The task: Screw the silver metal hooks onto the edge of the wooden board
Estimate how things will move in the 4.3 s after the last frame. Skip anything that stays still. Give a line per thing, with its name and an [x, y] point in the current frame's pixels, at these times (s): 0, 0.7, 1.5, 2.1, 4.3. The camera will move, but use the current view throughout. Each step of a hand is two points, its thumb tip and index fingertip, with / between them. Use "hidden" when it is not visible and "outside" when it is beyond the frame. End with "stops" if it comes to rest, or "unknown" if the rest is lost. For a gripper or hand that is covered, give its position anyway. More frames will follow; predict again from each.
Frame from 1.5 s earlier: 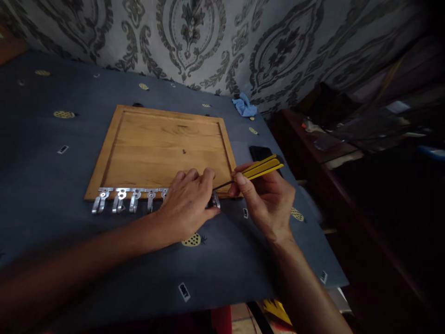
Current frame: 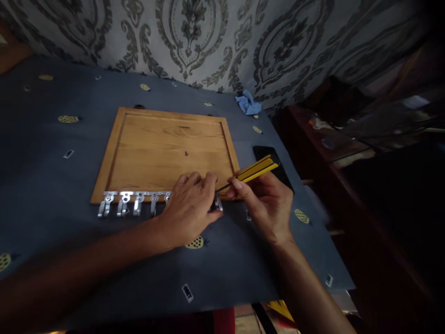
yellow and black screwdriver: [249, 174] [266, 177] [244, 175] [248, 171] hidden
left hand: [217, 209]/[215, 188] [215, 209]/[215, 188] [202, 175]/[212, 166] [209, 229]/[205, 203] [218, 211]/[219, 185]
right hand: [229, 180]/[234, 182] [240, 180]/[246, 179] [228, 180]/[233, 182] [233, 172]/[236, 176] unknown

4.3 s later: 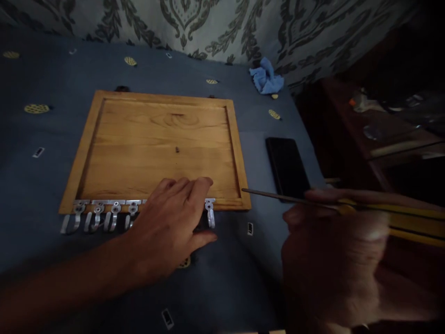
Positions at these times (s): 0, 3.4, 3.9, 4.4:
yellow and black screwdriver: hidden hidden [311, 250] [294, 197]
left hand: [208, 226]/[211, 195] [207, 196]/[208, 173] [173, 154]/[177, 161] [170, 163]/[178, 166]

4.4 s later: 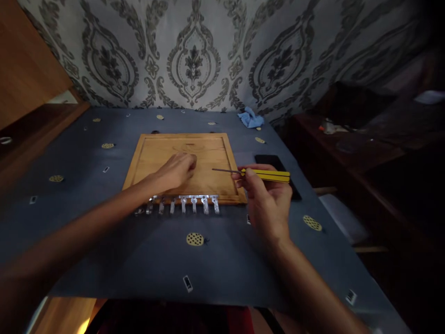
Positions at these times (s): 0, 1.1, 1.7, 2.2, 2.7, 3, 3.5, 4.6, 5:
yellow and black screwdriver: [254, 173] hidden hidden [320, 189] [285, 190] [262, 187] [256, 188] stops
left hand: [188, 172]/[193, 174] [217, 197]/[217, 202] [222, 199]/[218, 201] [219, 193]/[220, 198] [217, 220]/[219, 189] [217, 216]/[217, 188] [217, 212]/[217, 192] [218, 214]/[215, 202] [217, 214]/[215, 202]

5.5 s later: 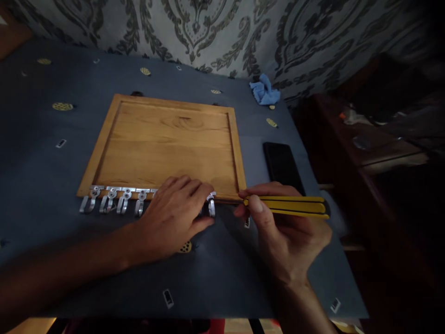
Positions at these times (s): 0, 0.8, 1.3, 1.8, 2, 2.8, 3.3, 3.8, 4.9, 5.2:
yellow and black screwdriver: [273, 204] [273, 204] [274, 206] [283, 207] [279, 206] [275, 207] [279, 206] [274, 204] stops
left hand: [209, 217]/[210, 197] [208, 210]/[221, 186] [208, 210]/[220, 184] [207, 213]/[220, 185] [207, 214]/[219, 184] [209, 213]/[219, 187] stops
right hand: [243, 196]/[242, 196] [243, 199]/[244, 195] [245, 198]/[245, 192] [253, 199]/[254, 193] [250, 199]/[249, 194] [245, 198]/[245, 195] [256, 197]/[251, 196] [246, 196]/[244, 196] stops

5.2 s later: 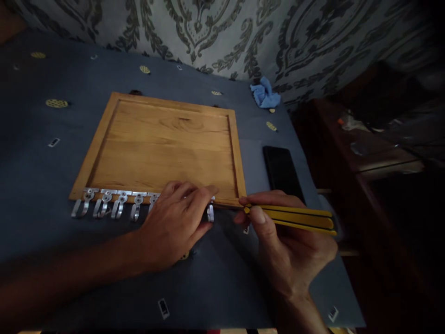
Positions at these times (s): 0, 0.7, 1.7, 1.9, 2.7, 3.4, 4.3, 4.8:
yellow and black screwdriver: [276, 214] [278, 215] [276, 214] [278, 215] [273, 206] [275, 211] [273, 209] [269, 207]
left hand: [207, 216]/[218, 195] [205, 214]/[216, 193] [206, 218]/[216, 195] [205, 217]/[215, 194] [205, 217]/[215, 196] [207, 202]/[214, 204] [204, 201]/[208, 201] [206, 220]/[209, 194]
right hand: [246, 205]/[245, 202] [251, 204]/[249, 202] [249, 206]/[246, 207] [251, 205]/[248, 202] [249, 199]/[243, 205] [247, 203]/[246, 206] [243, 199]/[243, 213] [245, 198]/[242, 212]

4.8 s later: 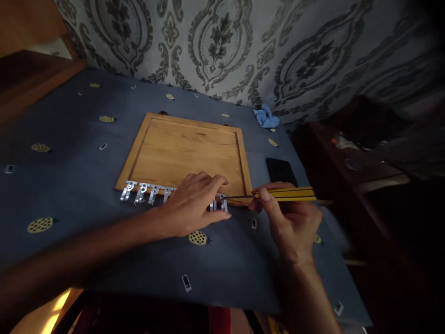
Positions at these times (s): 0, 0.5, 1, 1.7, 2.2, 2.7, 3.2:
yellow and black screwdriver: [274, 195] [276, 197] [276, 197] [266, 188] [254, 176] [261, 184] [262, 187]
right hand: [256, 188]/[254, 200] [257, 191]/[254, 204] [258, 190]/[254, 206] [248, 181]/[249, 183] [239, 178]/[239, 176] [255, 184]/[251, 176] [250, 186]/[252, 183]

